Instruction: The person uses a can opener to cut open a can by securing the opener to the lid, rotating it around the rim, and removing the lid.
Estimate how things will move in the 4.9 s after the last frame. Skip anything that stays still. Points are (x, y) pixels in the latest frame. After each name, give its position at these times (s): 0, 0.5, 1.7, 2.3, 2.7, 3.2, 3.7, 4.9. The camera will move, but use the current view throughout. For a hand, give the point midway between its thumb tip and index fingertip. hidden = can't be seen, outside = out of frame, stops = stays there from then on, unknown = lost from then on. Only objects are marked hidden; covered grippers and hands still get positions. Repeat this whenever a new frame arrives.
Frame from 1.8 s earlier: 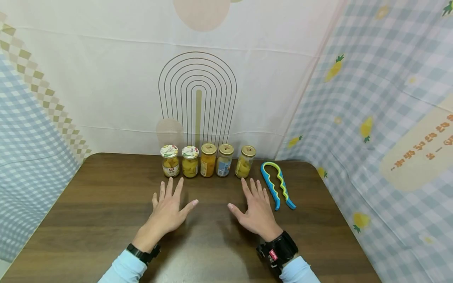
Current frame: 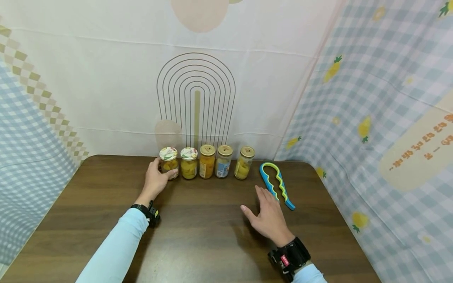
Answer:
glass fruit jar with white label: (169, 165) (169, 165) (170, 176) (171, 180) (171, 180) (177, 183) (201, 189) (214, 201)
white patterned jar lid: (168, 153) (168, 153) (167, 162) (169, 167) (169, 167) (177, 170) (203, 175) (221, 186)
blue and green jar opener: (276, 186) (276, 186) (274, 182) (274, 181) (274, 181) (282, 175) (260, 170) (216, 187)
left hand: (173, 163) (174, 163) (174, 171) (174, 175) (175, 176) (182, 178) (206, 184) (222, 194)
right hand: (251, 195) (253, 195) (275, 190) (274, 192) (274, 193) (282, 187) (266, 188) (231, 198)

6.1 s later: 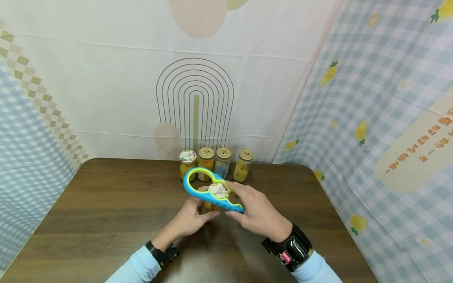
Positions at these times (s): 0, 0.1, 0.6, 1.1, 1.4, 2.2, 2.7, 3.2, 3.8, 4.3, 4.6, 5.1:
glass fruit jar with white label: (211, 207) (211, 208) (211, 216) (212, 217) (212, 217) (191, 196) (180, 192) (168, 184) (165, 177) (167, 167) stops
white patterned jar lid: (219, 190) (218, 192) (216, 197) (216, 198) (216, 198) (234, 185) (236, 189) (237, 190) (237, 190) (235, 192) stops
blue and green jar opener: (213, 191) (212, 193) (210, 199) (211, 199) (211, 198) (229, 185) (231, 188) (232, 189) (232, 189) (230, 191) stops
left hand: (220, 199) (220, 200) (218, 206) (218, 205) (218, 206) (199, 196) (186, 191) (173, 180) (170, 174) (171, 165) stops
right hand: (227, 197) (226, 198) (225, 201) (225, 203) (225, 201) (242, 193) (243, 196) (244, 197) (244, 197) (242, 199) stops

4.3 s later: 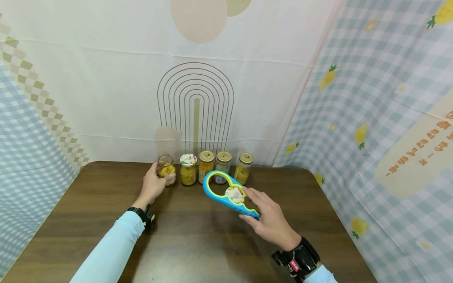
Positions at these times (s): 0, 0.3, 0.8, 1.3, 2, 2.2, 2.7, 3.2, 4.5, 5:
white patterned jar lid: (235, 195) (234, 196) (233, 196) (233, 194) (232, 193) (231, 193) (227, 195) (217, 200) (216, 204) (200, 207)
blue and green jar opener: (230, 194) (229, 195) (228, 195) (228, 193) (227, 192) (226, 192) (222, 194) (212, 200) (210, 201) (225, 194)
left hand: (171, 168) (170, 167) (170, 167) (164, 175) (188, 205) (190, 204) (203, 202) (212, 192) (216, 195) (206, 199)
right hand: (242, 202) (241, 202) (241, 202) (241, 200) (240, 199) (239, 199) (235, 202) (226, 205) (225, 206) (238, 201)

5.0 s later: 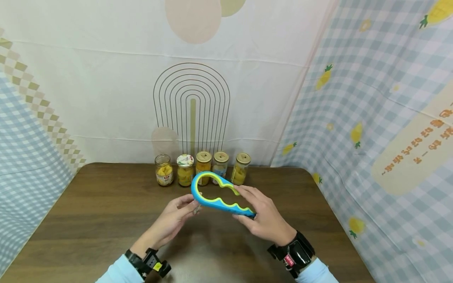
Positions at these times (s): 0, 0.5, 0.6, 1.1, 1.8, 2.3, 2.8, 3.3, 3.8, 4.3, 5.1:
white patterned jar lid: (196, 208) (183, 210) (182, 211) (168, 212) (162, 203) (163, 199) (164, 199) (160, 201) stops
blue and green jar opener: (222, 194) (230, 193) (230, 193) (231, 192) (232, 193) (230, 194) (229, 194) (231, 191) (233, 191) stops
left hand: (203, 199) (192, 209) (190, 209) (175, 213) (166, 204) (168, 199) (168, 199) (170, 198) (186, 212) (188, 209) (184, 179)
right hand: (235, 201) (243, 200) (243, 200) (244, 200) (244, 201) (243, 201) (242, 202) (244, 198) unknown

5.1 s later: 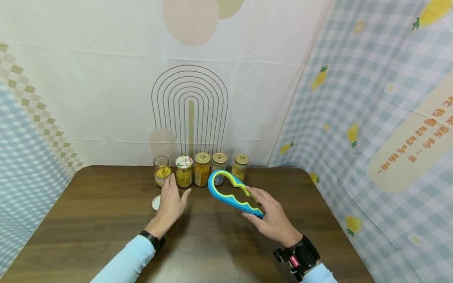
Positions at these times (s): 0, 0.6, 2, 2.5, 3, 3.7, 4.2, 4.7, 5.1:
glass jar of yellow fruit: (184, 176) (186, 174) (188, 178) (189, 197) (192, 208) (201, 209) (204, 212) stops
white patterned jar lid: (184, 162) (184, 161) (187, 167) (189, 182) (195, 193) (207, 192) (213, 194) stops
blue and green jar opener: (234, 193) (233, 193) (233, 192) (234, 193) (232, 193) (220, 193) (209, 194) stops
left hand: (183, 180) (186, 169) (190, 173) (194, 190) (199, 201) (209, 201) (214, 201) stops
right hand: (246, 200) (244, 200) (244, 199) (245, 199) (244, 199) (233, 199) (222, 198) stops

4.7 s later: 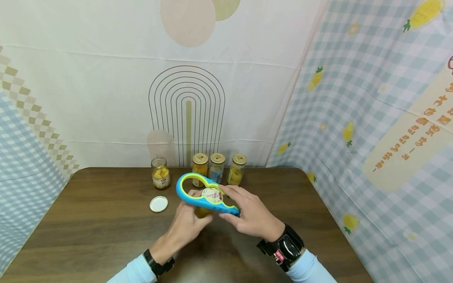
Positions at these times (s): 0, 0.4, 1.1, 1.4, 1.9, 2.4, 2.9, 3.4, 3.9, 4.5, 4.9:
glass jar of yellow fruit: (203, 212) (203, 213) (202, 215) (205, 227) (206, 229) (201, 218) (187, 203) (182, 198) (179, 194) (182, 186) (181, 179)
white patterned jar lid: (212, 196) (213, 196) (213, 199) (213, 205) (213, 208) (224, 193) (239, 188) (240, 189) (241, 191) stops
blue and green jar opener: (207, 195) (208, 196) (209, 199) (208, 206) (208, 208) (219, 192) (234, 187) (235, 188) (237, 191) stops
left hand: (213, 203) (213, 203) (215, 206) (216, 214) (215, 218) (209, 211) (193, 199) (187, 194) (184, 188) (185, 180) (183, 174)
right hand: (220, 200) (221, 201) (222, 203) (223, 209) (223, 212) (233, 200) (247, 196) (247, 197) (249, 199) stops

